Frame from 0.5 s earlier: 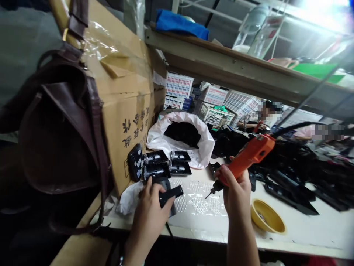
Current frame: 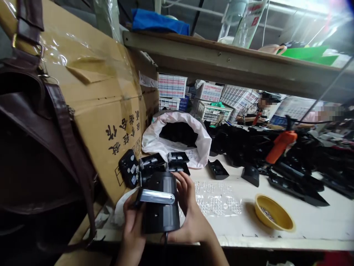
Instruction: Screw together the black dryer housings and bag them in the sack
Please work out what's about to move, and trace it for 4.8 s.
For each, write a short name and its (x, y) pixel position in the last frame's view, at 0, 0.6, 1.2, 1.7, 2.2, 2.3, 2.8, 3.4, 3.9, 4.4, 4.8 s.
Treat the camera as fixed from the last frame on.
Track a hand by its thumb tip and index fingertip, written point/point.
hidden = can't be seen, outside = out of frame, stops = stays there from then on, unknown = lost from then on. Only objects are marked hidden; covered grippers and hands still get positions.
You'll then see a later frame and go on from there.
orange electric screwdriver: (280, 147) (280, 147) (280, 147) (280, 147) (280, 147) (280, 147) (280, 147) (280, 147) (242, 145) (187, 162) (186, 166)
black dryer housing with cord: (160, 203) (156, 205) (154, 209) (156, 207) (155, 209) (155, 210) (156, 210) (156, 207) (156, 210) (158, 213) (159, 213)
right hand: (162, 250)/(180, 173) (184, 232)/(179, 192) (260, 208)/(262, 212) (269, 207)/(268, 208) (161, 199)/(164, 203) (158, 198)/(161, 202) (156, 200)/(160, 203) (151, 207)/(168, 195) (232, 147)/(243, 146) (182, 167)/(188, 163) (179, 170)/(184, 165)

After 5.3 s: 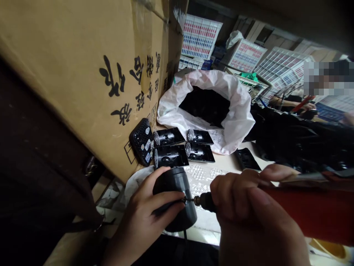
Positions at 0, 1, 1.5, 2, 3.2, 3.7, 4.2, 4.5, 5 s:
orange electric screwdriver: (296, 207) (280, 153) (277, 142) (270, 119) stops
black dryer housing with cord: (175, 199) (179, 190) (172, 180) (286, 198) outside outside hidden hidden hidden
left hand: (177, 200)/(183, 195) (177, 203)/(177, 192) (169, 216)/(164, 200) unknown

